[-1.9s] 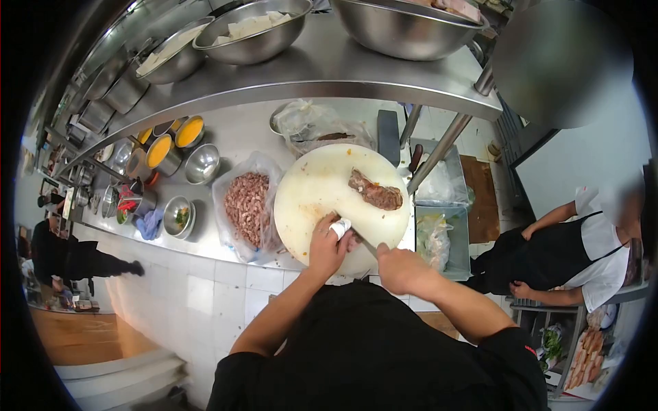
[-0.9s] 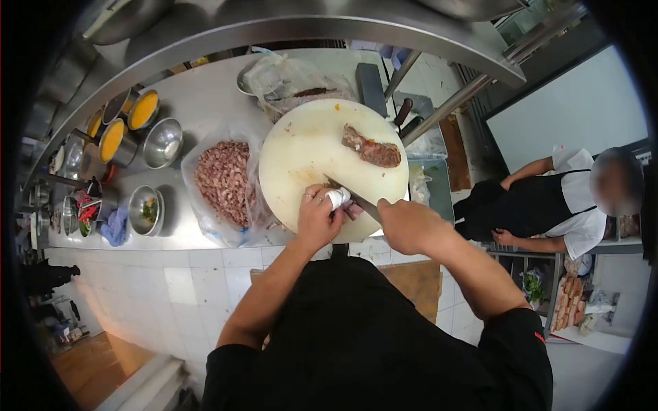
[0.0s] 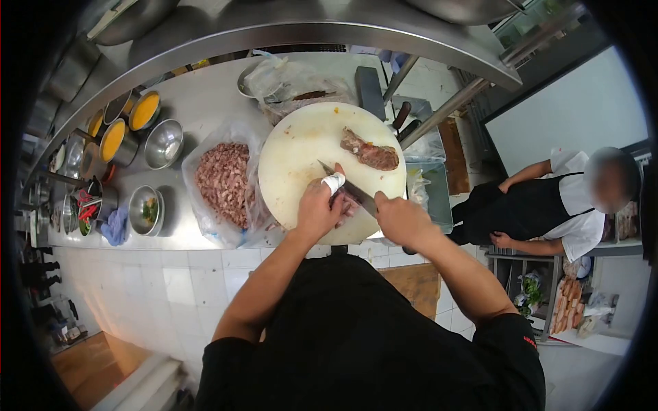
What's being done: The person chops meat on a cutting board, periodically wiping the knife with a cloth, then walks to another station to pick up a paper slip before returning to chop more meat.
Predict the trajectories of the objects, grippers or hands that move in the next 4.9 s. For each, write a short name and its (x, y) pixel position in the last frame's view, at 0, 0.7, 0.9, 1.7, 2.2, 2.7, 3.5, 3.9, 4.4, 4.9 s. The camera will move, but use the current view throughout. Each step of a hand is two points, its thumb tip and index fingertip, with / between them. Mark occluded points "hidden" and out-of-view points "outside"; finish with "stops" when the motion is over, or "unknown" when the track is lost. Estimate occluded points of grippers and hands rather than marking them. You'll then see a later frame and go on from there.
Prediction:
kitchen knife: (357, 193) (348, 184) (340, 187) (333, 183) (346, 187) (343, 188) (333, 195) (329, 193) (331, 196) (322, 197)
portion of sliced cooked meat: (344, 204) (338, 202) (340, 205) (332, 201) (337, 203) (336, 201) (337, 198) (337, 192) (334, 192) (329, 194)
left hand: (339, 195)/(337, 179) (325, 202)/(322, 186) (326, 202)/(325, 188) (318, 208)/(312, 195) (329, 203)/(324, 189) (326, 203)/(324, 191) (320, 202)/(322, 192) (319, 202)/(322, 192) (311, 202)/(311, 191) (301, 201)/(299, 189)
right hand: (389, 212)/(388, 202) (385, 205)/(381, 194) (376, 202)/(374, 192) (368, 206)/(364, 193) (372, 207)/(378, 197) (373, 206)/(371, 193) (366, 217)/(365, 207) (365, 220)/(365, 211) (361, 214)/(363, 206) (357, 213)/(356, 206)

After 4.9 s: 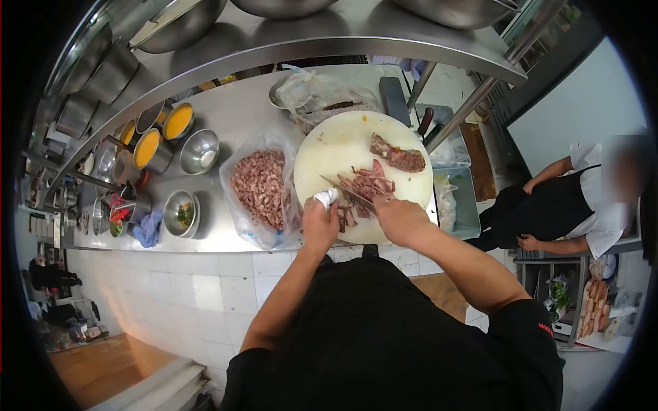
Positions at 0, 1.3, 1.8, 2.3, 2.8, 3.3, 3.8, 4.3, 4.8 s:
kitchen knife: (355, 196) (349, 204) (348, 205) (345, 209) (403, 177) (399, 174) (378, 169) (375, 193) (419, 196)
portion of sliced cooked meat: (362, 193) (365, 191) (367, 188) (366, 188) (364, 191) (373, 198) (379, 201) (373, 208) (371, 201)
left hand: (335, 201)/(333, 190) (339, 218)/(338, 208) (337, 216)/(337, 206) (327, 225)/(320, 213) (358, 233)/(333, 181) (379, 225)/(349, 165) (389, 223)/(352, 180) (387, 222)/(341, 182) (393, 200)/(371, 185)
right hand: (388, 210)/(387, 204) (379, 217)/(378, 208) (379, 219)/(378, 209) (373, 221)/(374, 212) (419, 199)/(423, 192) (417, 191)/(416, 184) (405, 179)/(403, 178) (403, 199)/(402, 192) (437, 210)/(439, 199)

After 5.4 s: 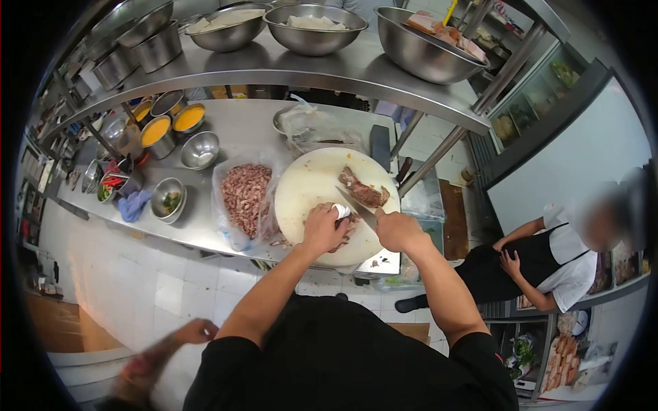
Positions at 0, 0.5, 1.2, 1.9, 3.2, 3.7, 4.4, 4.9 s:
kitchen knife: (362, 211) (358, 214) (349, 214) (344, 217) (340, 215) (341, 217) (339, 227) (335, 219)
left hand: (347, 220)/(344, 212) (342, 216)/(342, 211) (340, 219)/(340, 212) (332, 219)/(333, 213) (326, 217)/(327, 208) (322, 217)/(324, 206) (320, 218)/(320, 206) (317, 219)/(317, 205)
right hand: (384, 227)/(384, 218) (381, 228)/(380, 221) (372, 231)/(374, 225) (365, 233)/(365, 221) (364, 231)/(363, 225) (364, 231)/(364, 225) (358, 237)/(360, 231) (357, 230)/(357, 223)

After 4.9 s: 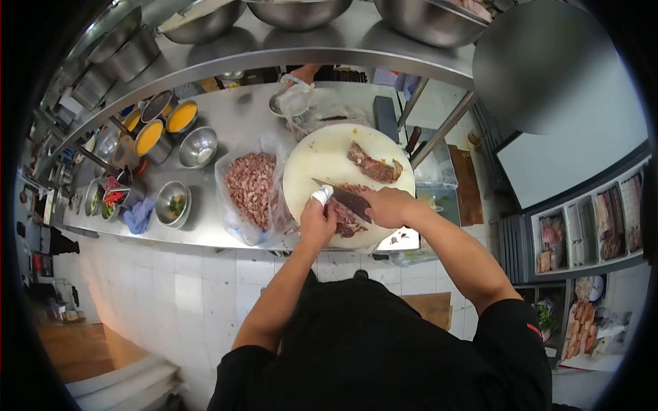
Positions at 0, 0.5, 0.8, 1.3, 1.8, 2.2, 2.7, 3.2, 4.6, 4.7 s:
kitchen knife: (350, 200) (352, 195) (361, 197) (354, 202) (347, 199) (347, 201) (352, 191) (342, 195) (336, 193) (337, 198)
portion of sliced cooked meat: (347, 214) (347, 208) (346, 202) (347, 205) (345, 206) (340, 202) (343, 202) (339, 196) stops
left hand: (330, 202)/(328, 188) (356, 226)/(334, 188) (350, 210)/(328, 184) (337, 206)/(332, 187) (333, 209)/(326, 193) (335, 209)/(321, 187) (345, 211)/(325, 184) (327, 200)/(324, 186) stops
right hand: (374, 210)/(373, 202) (377, 209)/(379, 200) (390, 211)/(388, 202) (374, 215)/(376, 199) (366, 212)/(368, 198) (365, 212)/(368, 198) (372, 205)/(377, 192) (358, 207)/(365, 195) stops

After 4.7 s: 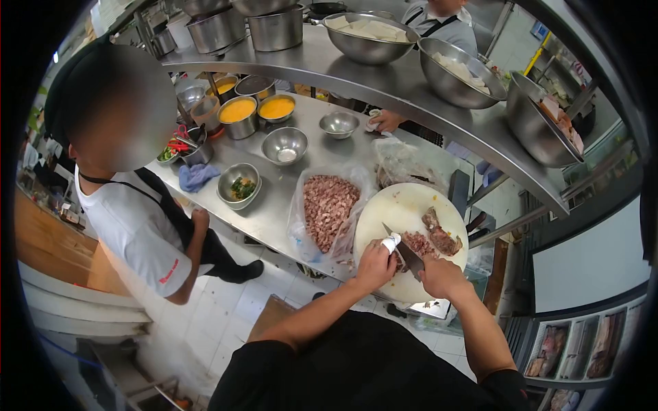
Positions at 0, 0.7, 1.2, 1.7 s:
left hand: (393, 252)/(394, 236) (390, 254)/(391, 241) (391, 257)/(391, 243) (403, 262)/(391, 234)
right hand: (420, 269)/(429, 263) (417, 267)/(423, 259) (411, 265)/(417, 254) (424, 266)/(432, 256)

